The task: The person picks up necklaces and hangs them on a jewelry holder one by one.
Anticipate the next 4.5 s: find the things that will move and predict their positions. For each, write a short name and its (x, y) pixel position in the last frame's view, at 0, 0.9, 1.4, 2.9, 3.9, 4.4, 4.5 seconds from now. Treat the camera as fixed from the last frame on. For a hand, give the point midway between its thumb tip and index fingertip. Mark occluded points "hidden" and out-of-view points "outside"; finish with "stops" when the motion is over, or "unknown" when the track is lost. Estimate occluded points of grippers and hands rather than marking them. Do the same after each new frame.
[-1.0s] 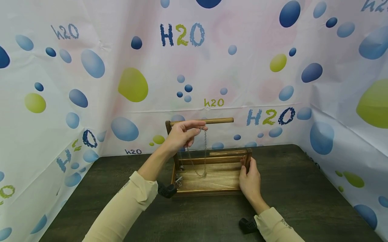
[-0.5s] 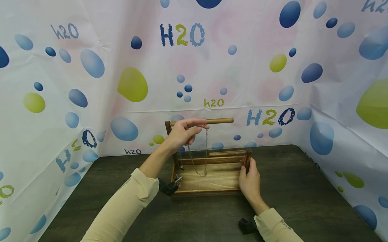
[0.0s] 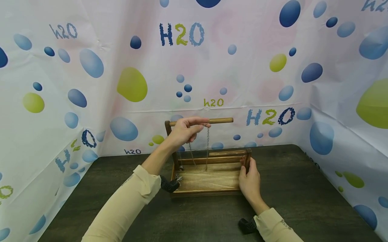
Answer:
silver link chain necklace: (207, 147) (216, 146) (222, 147) (241, 141) (238, 138) (230, 137) (230, 137)
left hand: (206, 123) (216, 121) (223, 122) (246, 116) (241, 112) (233, 111) (231, 111)

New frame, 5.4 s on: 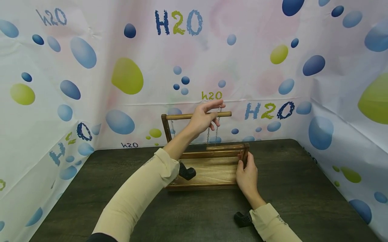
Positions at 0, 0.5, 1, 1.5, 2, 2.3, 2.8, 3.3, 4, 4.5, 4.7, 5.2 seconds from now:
silver link chain necklace: (216, 132) (215, 132) (209, 133) (203, 134) (198, 134) (194, 135) (191, 136) (187, 137) (186, 137) (187, 138) stops
left hand: (221, 106) (214, 107) (208, 106) (203, 108) (196, 109) (191, 109) (187, 111) (184, 111) (184, 112) (184, 116) (185, 119) (187, 124)

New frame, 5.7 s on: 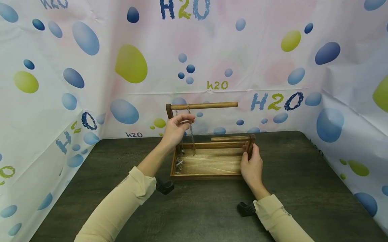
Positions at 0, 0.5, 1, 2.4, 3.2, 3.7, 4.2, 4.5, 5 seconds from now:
beaded chain necklace with dark charm: (179, 165) (179, 165) (179, 165) hidden hidden hidden (183, 165) (185, 164) (187, 160)
left hand: (192, 121) (186, 125) (180, 137) (185, 164) (184, 163) (184, 163) (187, 160) (188, 157) (190, 152)

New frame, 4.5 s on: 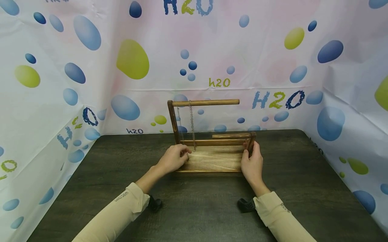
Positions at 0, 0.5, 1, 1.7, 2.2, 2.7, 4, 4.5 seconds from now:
beaded chain necklace with dark charm: (186, 161) (188, 157) (189, 154) (192, 151) (196, 148) (198, 144) (206, 134) (207, 132)
left hand: (189, 154) (191, 149) (193, 146) (198, 139) (200, 133) (202, 127) (208, 112) (209, 108)

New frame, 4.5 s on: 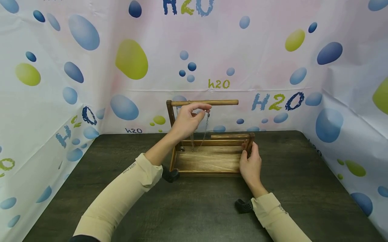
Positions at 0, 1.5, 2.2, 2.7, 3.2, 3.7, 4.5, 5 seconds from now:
beaded chain necklace with dark charm: (205, 133) (218, 125) (227, 123) (228, 121) (235, 120) (238, 119) (232, 118) (227, 119)
left hand: (208, 109) (220, 103) (228, 102) (235, 100) (243, 99) (243, 96) (232, 96) (231, 96)

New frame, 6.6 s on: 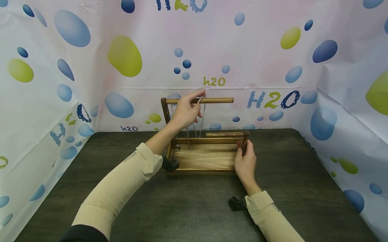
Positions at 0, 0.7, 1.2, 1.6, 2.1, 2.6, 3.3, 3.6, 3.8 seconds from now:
left hand: (202, 97) (198, 98) (199, 103) (200, 107) (199, 115) (197, 121) (180, 133) (175, 137) (176, 138)

